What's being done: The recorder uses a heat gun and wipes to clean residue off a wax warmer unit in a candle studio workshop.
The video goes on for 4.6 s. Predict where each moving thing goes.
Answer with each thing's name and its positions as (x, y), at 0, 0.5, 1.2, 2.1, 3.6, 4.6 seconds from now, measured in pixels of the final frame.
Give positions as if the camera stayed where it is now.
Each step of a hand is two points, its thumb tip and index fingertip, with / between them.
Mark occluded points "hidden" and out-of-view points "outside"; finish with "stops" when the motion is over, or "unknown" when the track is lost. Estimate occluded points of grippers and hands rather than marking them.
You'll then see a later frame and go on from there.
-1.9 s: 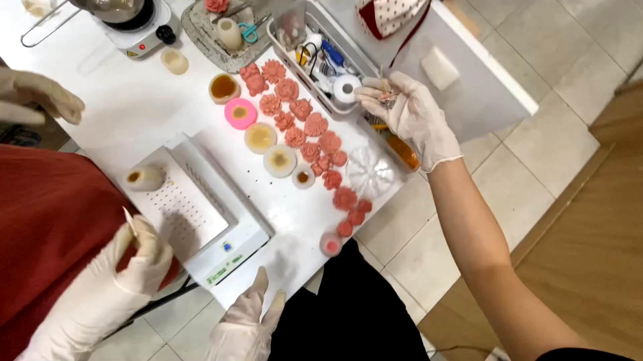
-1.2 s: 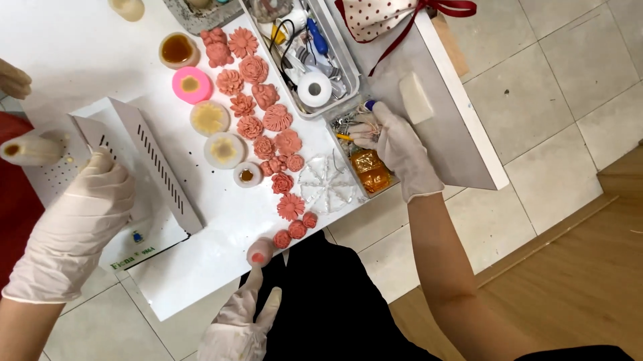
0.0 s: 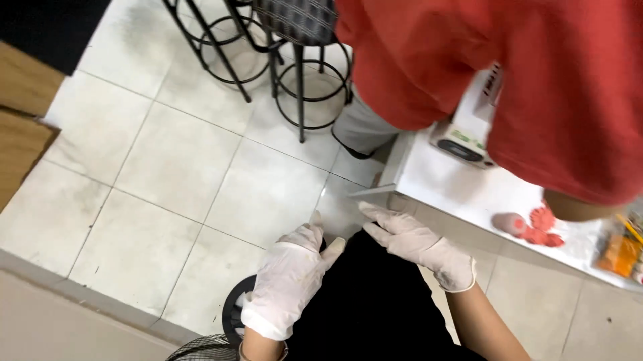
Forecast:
left hand: (340, 244)/(314, 223) (232, 154)/(228, 150) (56, 34)/(60, 38) outside outside outside
right hand: (368, 228)/(365, 210) (141, 95)/(151, 75) outside outside outside outside

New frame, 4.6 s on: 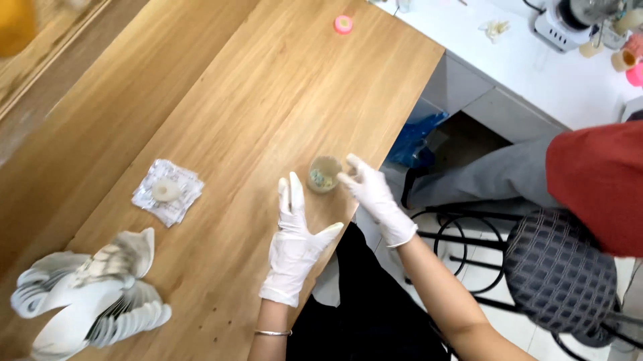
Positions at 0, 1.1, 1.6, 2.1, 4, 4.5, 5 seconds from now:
small steel saucepan with wooden handle: hidden outside outside outside (434, 8) stops
glass candle jar: (325, 173) (320, 162) stops
left hand: (341, 230)/(289, 176) (341, 158)/(305, 140) unknown
right hand: (340, 177)/(351, 158) (332, 156)/(335, 154) outside outside unknown

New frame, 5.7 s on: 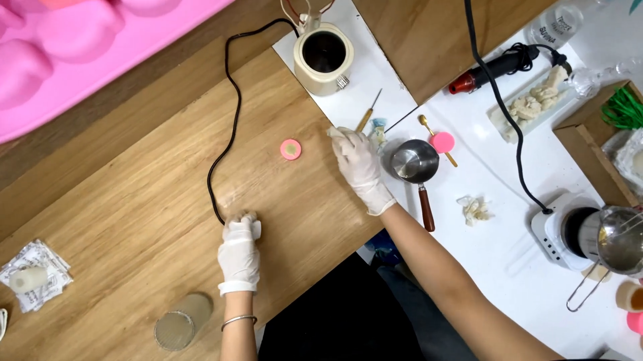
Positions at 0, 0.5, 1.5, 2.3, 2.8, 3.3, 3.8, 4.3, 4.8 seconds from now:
black heat gun with red nozzle: (492, 69) (492, 69) (492, 69) (492, 69) (492, 69) (492, 69) (492, 69) (482, 78) (631, 56)
crumpled white tissue: (339, 135) (354, 154) (398, 283) hidden hidden hidden hidden hidden hidden
crumpled blue-stained tissue: (378, 133) (367, 142) (401, 281) hidden hidden hidden hidden hidden hidden
crumpled yellowish tissue: (474, 209) (474, 209) (409, 290) hidden hidden hidden hidden hidden hidden
left hand: (252, 230)/(252, 216) (300, 242)/(279, 209) (317, 275)/(322, 251) (313, 295)/(305, 271) unknown
right hand: (338, 144)/(338, 135) (361, 158)/(358, 156) (401, 288)/(414, 279) (400, 254)/(400, 251) (382, 253)/(380, 251) (383, 274)/(377, 275) (541, 208)/(538, 191) (489, 65)/(515, 39) (594, 60)/(642, 39)

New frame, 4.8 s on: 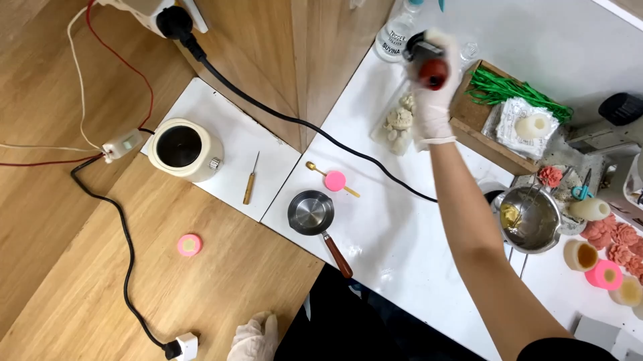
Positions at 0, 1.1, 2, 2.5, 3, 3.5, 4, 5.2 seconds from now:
black heat gun with red nozzle: (427, 60) (350, 348) (260, 274) (247, 251) (244, 257) (240, 264) stops
left hand: (274, 318)/(265, 315) outside unknown
right hand: (409, 68)/(431, 42) outside (220, 292)/(251, 255) (227, 254)/(259, 218) (160, 274)/(151, 255) (201, 117)/(198, 99) (220, 92)/(224, 74) (227, 90)/(226, 82)

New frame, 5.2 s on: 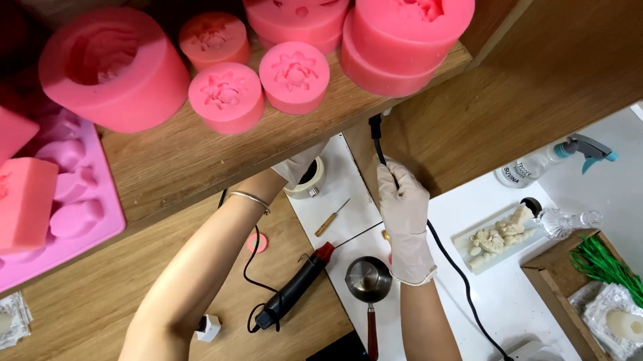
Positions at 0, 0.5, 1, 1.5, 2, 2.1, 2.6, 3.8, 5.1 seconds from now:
left hand: (306, 133)/(309, 109) (325, 121)/(324, 101) outside/(221, 356) outside outside unknown
right hand: (382, 169)/(383, 160) (379, 167)/(383, 157) (247, 327)/(244, 313) outside outside outside unknown

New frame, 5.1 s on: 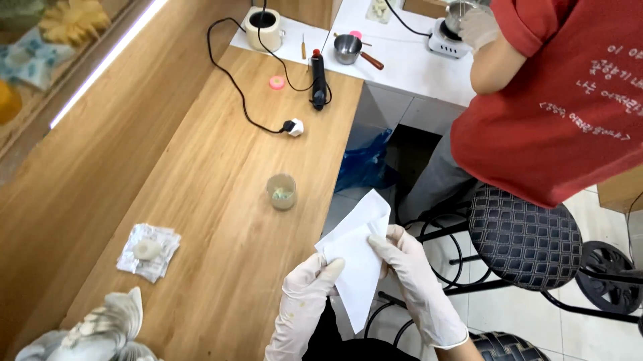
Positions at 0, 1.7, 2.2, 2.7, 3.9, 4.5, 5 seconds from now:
cream wax warmer: (263, 29) (259, 32) (238, 77) (238, 88) (281, 123) (290, 132) (281, 127)
white paper wipe: (357, 256) hidden hidden (343, 156) (333, 173) (307, 139) (291, 132)
right hand: (376, 235)/(371, 238) (259, 43)/(257, 6) (246, 86)/(229, 42) (324, 43)/(325, 45) (275, 119)/(254, 95) (269, 132)/(264, 120) (315, 75)/(304, 77)

